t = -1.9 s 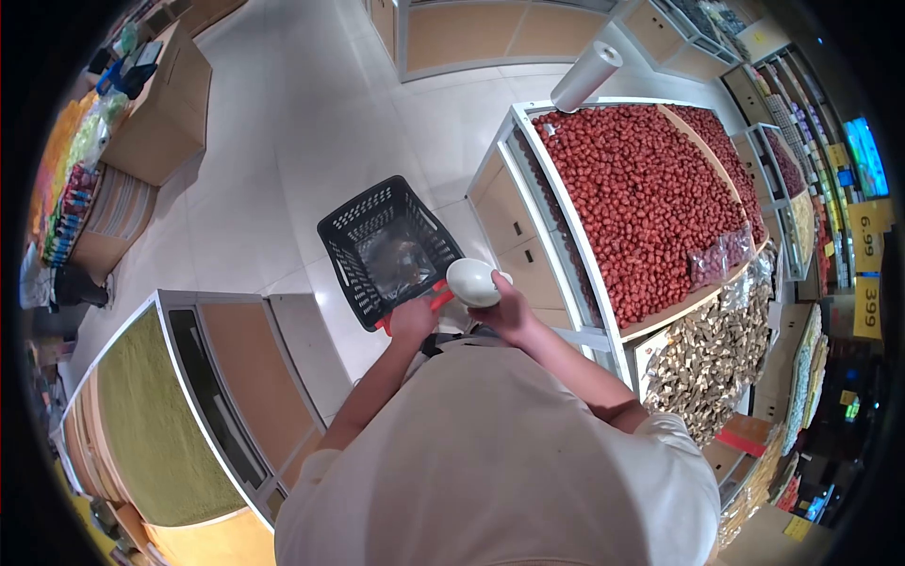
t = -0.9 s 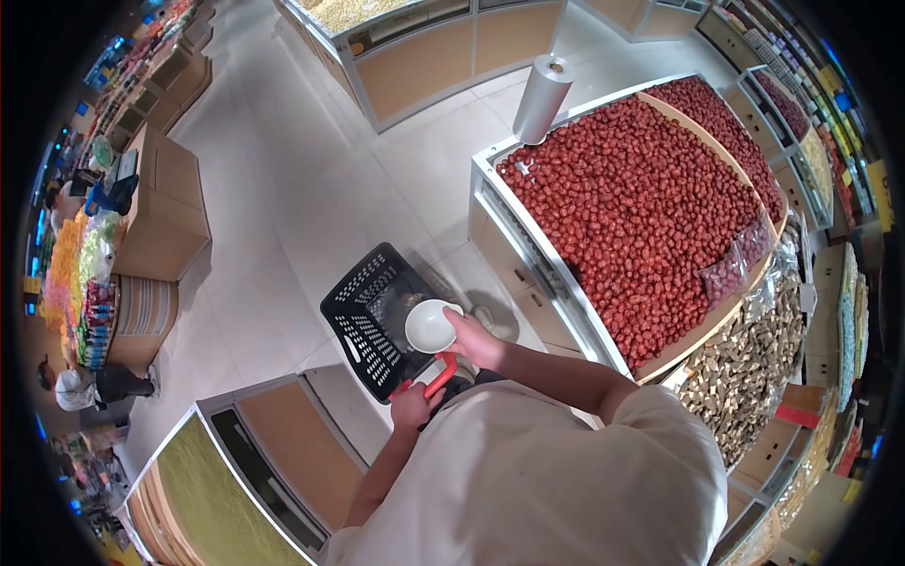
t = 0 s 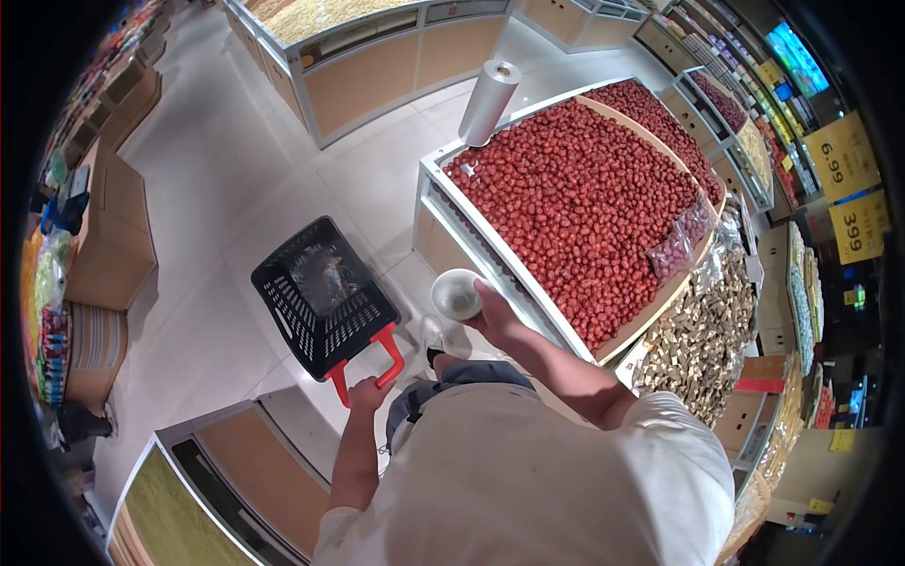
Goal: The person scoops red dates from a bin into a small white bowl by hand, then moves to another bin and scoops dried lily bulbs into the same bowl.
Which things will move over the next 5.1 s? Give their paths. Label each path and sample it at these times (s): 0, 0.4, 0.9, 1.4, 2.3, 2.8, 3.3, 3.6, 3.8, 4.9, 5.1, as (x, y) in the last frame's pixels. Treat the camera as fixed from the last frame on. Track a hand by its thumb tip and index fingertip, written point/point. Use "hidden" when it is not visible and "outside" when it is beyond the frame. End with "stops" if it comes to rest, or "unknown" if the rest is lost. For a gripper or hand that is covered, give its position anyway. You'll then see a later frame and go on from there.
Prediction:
small white bowl: (457, 294) (487, 213) (495, 167) (475, 165) (476, 171) (490, 165) stops
black shopping basket with red handle: (325, 297) (315, 267) (308, 232) (292, 194) (312, 186) (334, 159) stops
left hand: (392, 384)/(377, 385) (351, 364)/(347, 361) (328, 321)/(330, 321) (309, 262)/(312, 262) (320, 241)/(315, 241) (358, 192)/(353, 189) (413, 154)/(411, 151) (449, 160)/(450, 157) (447, 172)/(450, 170) (424, 175)/(421, 179) (422, 176)/(420, 180)
right hand: (477, 280)/(462, 286) (511, 208)/(490, 208) (512, 164)/(503, 167) (484, 160)/(487, 164) (486, 170)/(491, 169) (457, 168)/(455, 171) (451, 173)/(452, 174) stops

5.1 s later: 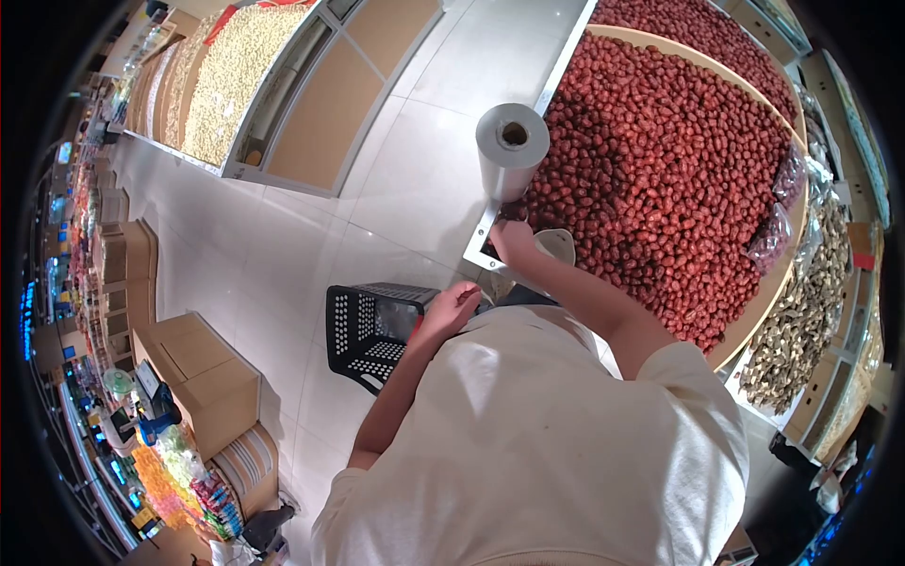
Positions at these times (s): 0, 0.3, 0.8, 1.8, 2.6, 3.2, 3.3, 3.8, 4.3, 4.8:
small white bowl: (554, 248) (554, 248) (554, 248) (554, 248) (550, 253) (553, 255) (554, 251) (570, 251) (489, 293) (384, 344)
left hand: (478, 297)/(477, 291) (477, 295)/(476, 292) (478, 293)/(476, 291) (473, 295)/(474, 290) (529, 262)/(520, 260) (528, 249)/(521, 251) (529, 244)/(521, 246) (543, 238)/(535, 242) (440, 294)/(451, 275) (353, 342)/(370, 328)
right hand: (496, 238)/(502, 238) (498, 239)/(500, 236) (496, 239)/(499, 240) (504, 238)/(507, 235) (558, 261)/(562, 259) (571, 259)/(581, 255) (573, 256)/(581, 254) (598, 249)/(586, 245) (520, 284)/(503, 263) (386, 379)/(353, 320)

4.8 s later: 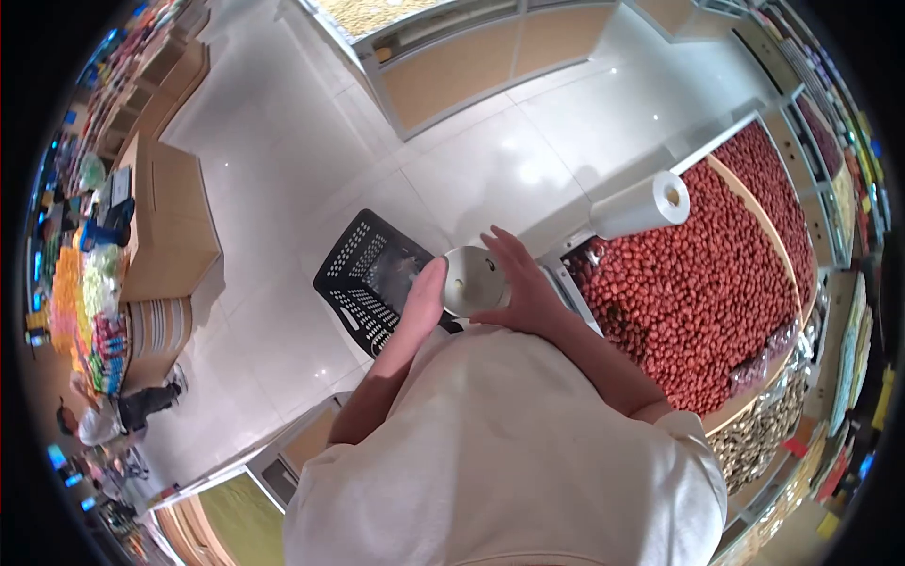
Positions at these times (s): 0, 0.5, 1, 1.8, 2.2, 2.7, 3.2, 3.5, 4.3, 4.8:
small white bowl: (471, 280) (437, 286) (481, 250) (448, 245) (423, 258) (411, 257) (412, 178) (413, 140) (375, 87) (378, 52)
black shopping basket with red handle: (373, 279) (373, 279) (381, 285) (389, 283) (381, 267) (372, 231) (363, 205) (356, 186) (338, 145) (329, 132)
left hand: (439, 261)/(455, 260) (418, 274)/(438, 274) (446, 313)/(433, 316) (454, 354)/(443, 353) (440, 347)/(429, 345) (410, 320)/(404, 315) (400, 271)/(394, 272) (397, 238)/(388, 241) (369, 164)/(362, 172) (349, 130)/(344, 136)
right hand: (480, 309)/(488, 239) (448, 312)/(423, 255) (479, 277)/(473, 218) (450, 270)/(438, 216) (424, 286)/(411, 229) (408, 283)/(403, 228) (405, 201)/(409, 152) (407, 159)/(409, 115) (364, 104)/(374, 69) (368, 67)/(379, 32)

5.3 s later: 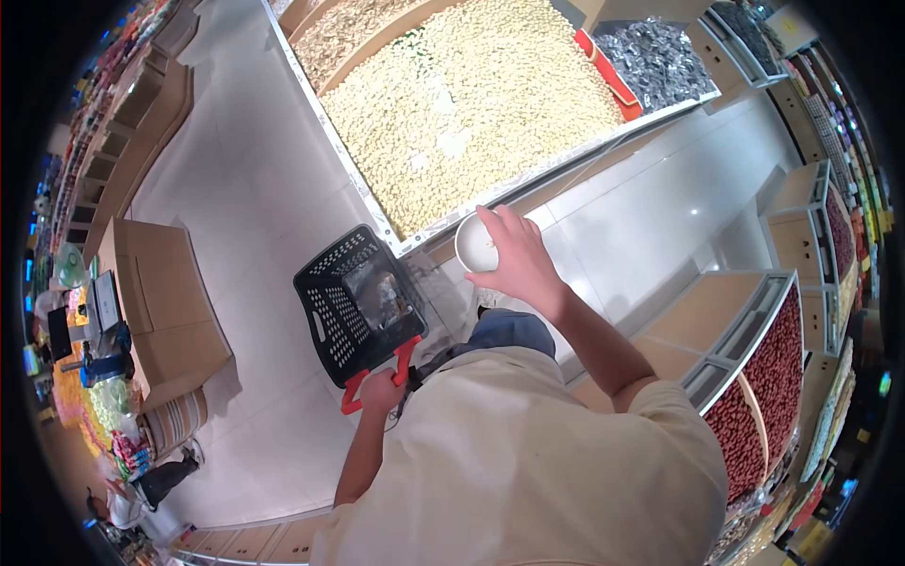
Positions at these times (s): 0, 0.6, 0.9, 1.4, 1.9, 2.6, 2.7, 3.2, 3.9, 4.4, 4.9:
small white bowl: (482, 242) (481, 158) (453, 157) (439, 161) (424, 146) (443, 145) (449, 153) (500, 198) (489, 233) (443, 302) (431, 373)
left hand: (405, 380)/(395, 380) (377, 307)/(368, 306) (413, 191)/(425, 190) (408, 155)/(441, 150) (418, 134)/(425, 143) (417, 130)/(437, 137) (425, 140)/(454, 145) (474, 190)/(481, 208) (447, 272)/(441, 272) (389, 371)/(378, 369) (420, 397)/(408, 397)
right hand: (476, 274)/(484, 209) (478, 181)/(477, 130) (452, 185)/(448, 130) (462, 165)/(469, 125) (587, 324)/(592, 325) (552, 257)/(553, 261) (539, 233)/(539, 232) (527, 180)/(504, 187) (508, 226)/(500, 231) (461, 292)/(454, 293) (445, 364)/(441, 364)

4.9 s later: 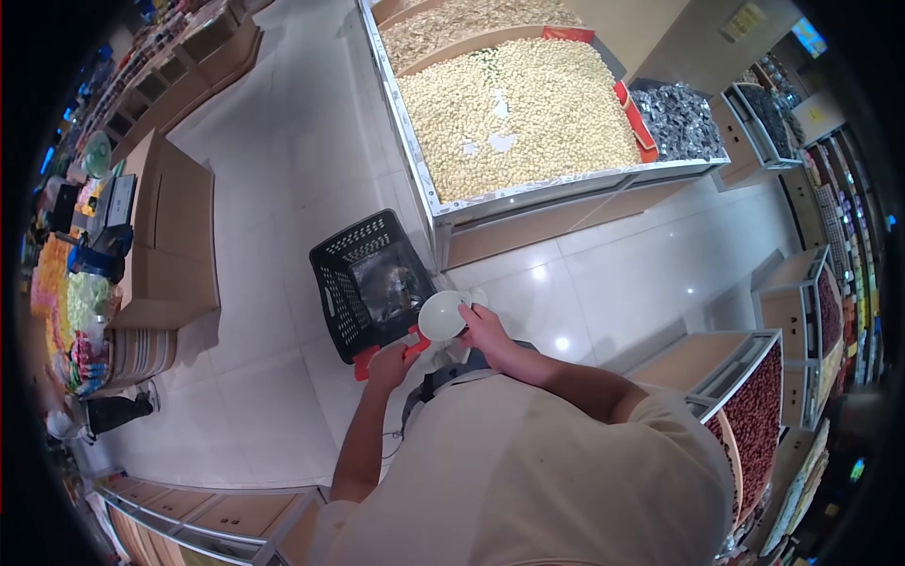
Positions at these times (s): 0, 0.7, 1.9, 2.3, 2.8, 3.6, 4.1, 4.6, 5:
small white bowl: (444, 316) (439, 299) (384, 240) (364, 233) (382, 204) (394, 155) (381, 140) (360, 117) (363, 107)
black shopping basket with red handle: (373, 286) (369, 283) (350, 245) (351, 223) (350, 201) (346, 178) (339, 161) (335, 146) (332, 136)
left hand: (418, 354)/(404, 355) (436, 357)/(426, 353) (371, 332)/(365, 330) (358, 298)/(358, 299) (365, 252)/(365, 254) (352, 206)/(351, 209) (347, 174)/(345, 178) (342, 161)/(343, 165) (334, 151)/(333, 154)
right hand: (461, 306)/(454, 312) (454, 290)/(449, 297) (397, 231)/(394, 240) (376, 227)/(375, 234) (394, 200)/(394, 206) (405, 152)/(405, 154) (394, 136)/(395, 142) (370, 112)/(373, 118) (372, 102)/(374, 108)

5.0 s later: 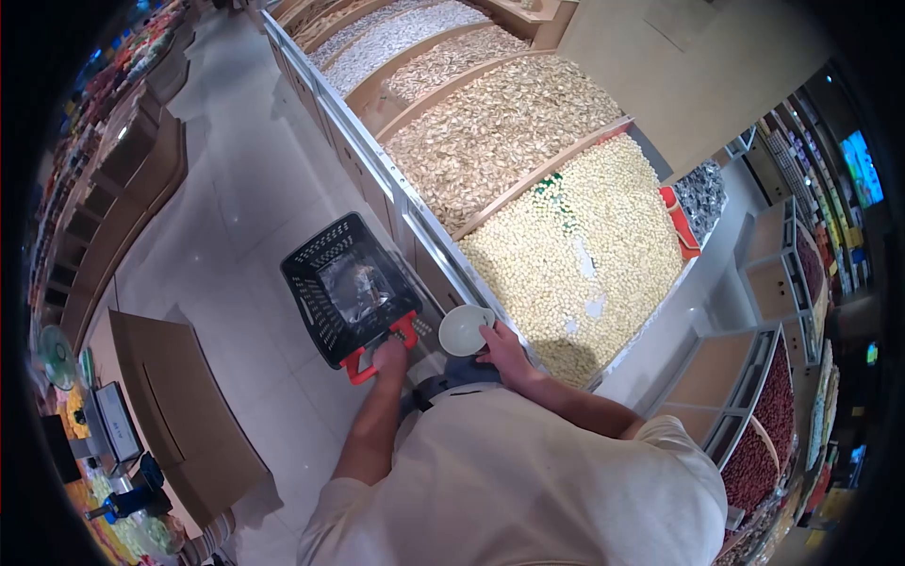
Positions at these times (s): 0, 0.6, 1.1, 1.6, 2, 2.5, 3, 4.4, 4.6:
small white bowl: (465, 330) (421, 269) (407, 216) (399, 187) (405, 195) (435, 186) (443, 190) (447, 172) (446, 168)
black shopping basket with red handle: (349, 287) (338, 247) (330, 215) (299, 188) (286, 175) (289, 172) (299, 159) (324, 112) (324, 112)
left hand: (398, 346)/(394, 344) (376, 313)/(372, 312) (350, 278)/(347, 279) (327, 245)/(326, 246) (307, 239)/(306, 239) (303, 231)/(302, 232) (293, 207)/(293, 206) (410, 123)/(414, 100) (420, 113)/(425, 92)
right hand: (482, 327)/(476, 324) (436, 265)/(433, 265) (419, 213)/(419, 212) (412, 185)/(410, 189) (417, 194)/(416, 201) (447, 189)/(445, 196) (458, 193)/(451, 197) (460, 177)/(452, 178) (461, 173)/(452, 173)

